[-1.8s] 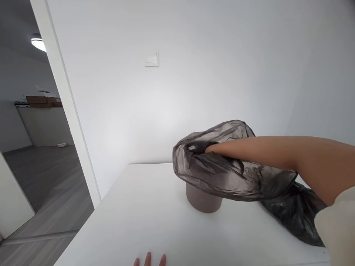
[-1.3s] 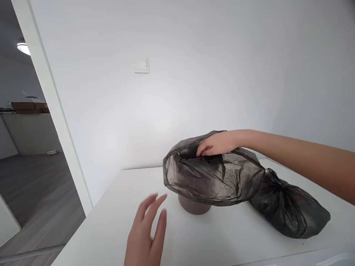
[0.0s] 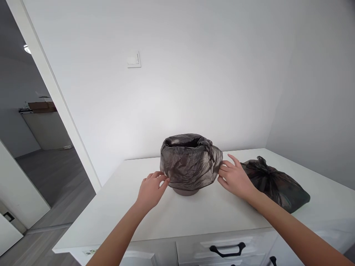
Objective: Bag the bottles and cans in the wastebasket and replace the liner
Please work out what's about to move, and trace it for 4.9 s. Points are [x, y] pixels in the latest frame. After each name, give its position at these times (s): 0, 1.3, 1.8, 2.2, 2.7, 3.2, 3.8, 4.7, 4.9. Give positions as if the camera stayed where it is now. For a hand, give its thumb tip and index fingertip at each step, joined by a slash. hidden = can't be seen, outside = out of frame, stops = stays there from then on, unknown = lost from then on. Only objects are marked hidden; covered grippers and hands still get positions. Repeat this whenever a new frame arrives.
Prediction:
gray translucent bin liner: [189, 163] [186, 175] [169, 179] [182, 182] [185, 176] [188, 174] [205, 156] [228, 156] [228, 156]
mauve plastic wastebasket: [186, 186] [186, 186] [186, 186] [186, 186] [186, 186] [186, 186] [198, 184] [224, 182] [224, 182]
dark used trash bag: [276, 186] [276, 186] [276, 186] [276, 186] [276, 186] [276, 186] [268, 184] outside outside
left hand: [167, 177]/[169, 181] [175, 150]/[179, 149] [146, 181]/[147, 162] [142, 180]/[147, 167] [152, 148]/[162, 144] [157, 174]/[151, 157] [198, 167]/[190, 151] outside/[257, 243] outside
right hand: [221, 174]/[216, 176] [186, 155]/[182, 161] unknown

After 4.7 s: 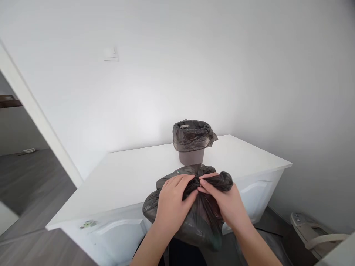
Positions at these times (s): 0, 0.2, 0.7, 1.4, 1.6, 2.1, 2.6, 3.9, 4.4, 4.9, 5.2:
dark used trash bag: [189, 209] [164, 217] [160, 210] [151, 176] [151, 180] [147, 183] [147, 192] [126, 187] [148, 186] [154, 185] [156, 181]
clear bottle with teal cap: hidden hidden hidden hidden hidden hidden [142, 194] [116, 174] [75, 180] [79, 181] [79, 184]
left hand: [196, 191]/[198, 177] [164, 201]/[170, 196] [148, 189]/[155, 183] [131, 169]/[132, 165] [131, 179]/[131, 175] [144, 192]/[145, 190] [140, 221]/[146, 221] [130, 188]/[106, 175] [94, 185]/[75, 184] [96, 188]/[81, 188] [95, 189]/[81, 190]
right hand: [205, 181]/[203, 178] [183, 200]/[178, 192] [175, 183]/[176, 188] [174, 157]/[176, 160] [179, 160]/[181, 164] [158, 182]/[165, 190] [150, 183]/[151, 190] [120, 165]/[122, 146] [157, 178]/[156, 177] [153, 167]/[148, 167] [158, 168]/[152, 162]

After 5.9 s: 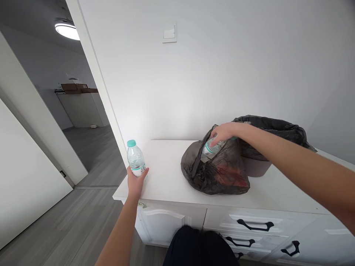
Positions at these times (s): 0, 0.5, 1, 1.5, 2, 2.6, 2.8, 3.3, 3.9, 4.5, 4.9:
dark used trash bag: [215, 167] [215, 167] [215, 167] [215, 167] [215, 167] [215, 167] [215, 167] [215, 167] [215, 167] [206, 175] [212, 176]
clear bottle with teal cap: [211, 148] [207, 126] [153, 154] [143, 153] [144, 147] stops
orange soda can: hidden hidden hidden hidden hidden [224, 180] [223, 175] [178, 142] [151, 150] [151, 146] [151, 146]
left hand: [148, 168]/[136, 164] [147, 169]/[137, 165] [147, 171]/[137, 166] [148, 173]/[138, 166] [148, 171]/[129, 163] [147, 167]/[127, 160] [148, 167]/[128, 160] [138, 166]/[124, 163] [128, 178]/[127, 172] [131, 174]/[125, 171] [130, 173]/[122, 170]
right hand: [209, 145]/[212, 137] [207, 126]/[209, 119] [156, 153]/[149, 144] [145, 151]/[135, 144] [150, 143]/[145, 129] [228, 185]/[227, 182] [228, 182]/[225, 178] [178, 144]/[185, 134] [148, 152]/[154, 144] [198, 167]/[195, 167] [229, 173]/[225, 163]

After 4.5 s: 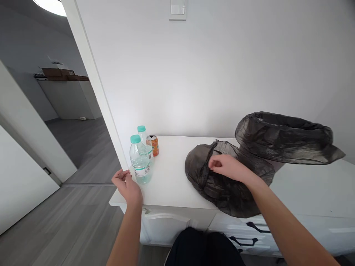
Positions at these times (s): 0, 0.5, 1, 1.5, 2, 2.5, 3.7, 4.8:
dark used trash bag: [227, 180] [232, 180] [232, 180] [232, 180] [231, 179] [244, 178] [244, 150] [247, 187]
orange soda can: [239, 169] [237, 168] [189, 150] [160, 154] [162, 150] stops
left hand: [129, 176]/[122, 172] [129, 175]/[118, 171] [129, 176]/[119, 173] [129, 176]/[119, 172] [131, 180]/[121, 179] [199, 181]/[212, 175] unknown
right hand: [210, 168]/[207, 169] [241, 174]/[235, 164] [189, 158]/[195, 145] [157, 160]/[164, 150] [246, 181]/[238, 169] [309, 201]/[302, 207] outside/[353, 193] unknown

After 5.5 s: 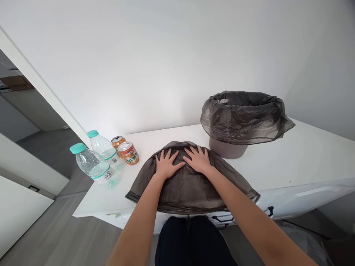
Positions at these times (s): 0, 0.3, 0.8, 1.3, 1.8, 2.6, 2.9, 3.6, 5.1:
dark used trash bag: [190, 181] [189, 182] [190, 182] [189, 182] [184, 185] [183, 186] [183, 182] [158, 190] [160, 185]
left hand: [185, 163]/[178, 151] [186, 164]/[179, 152] [183, 164]/[177, 153] [164, 170]/[156, 161] [152, 179]/[143, 170] [223, 215]/[221, 185] [233, 198]/[242, 189] [119, 195]/[116, 188] [170, 189]/[163, 169]
right hand: [183, 157]/[185, 149] [182, 150]/[181, 145] [175, 151]/[175, 146] [174, 153]/[175, 147] [182, 150]/[181, 143] [238, 158]/[227, 159] [286, 197]/[272, 195] [172, 175]/[168, 162] [171, 154]/[168, 150]

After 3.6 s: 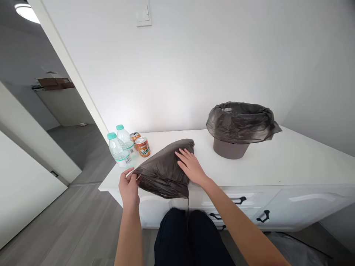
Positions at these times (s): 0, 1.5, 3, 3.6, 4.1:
left hand: [137, 172]/[134, 168] [175, 175]/[170, 161] [181, 176]/[185, 167] [189, 185]/[190, 172] [174, 164]/[177, 157]
right hand: [178, 162]/[175, 153] [178, 149]/[175, 147] [180, 147]/[180, 143] [184, 144]/[185, 144] [179, 137]/[178, 129]

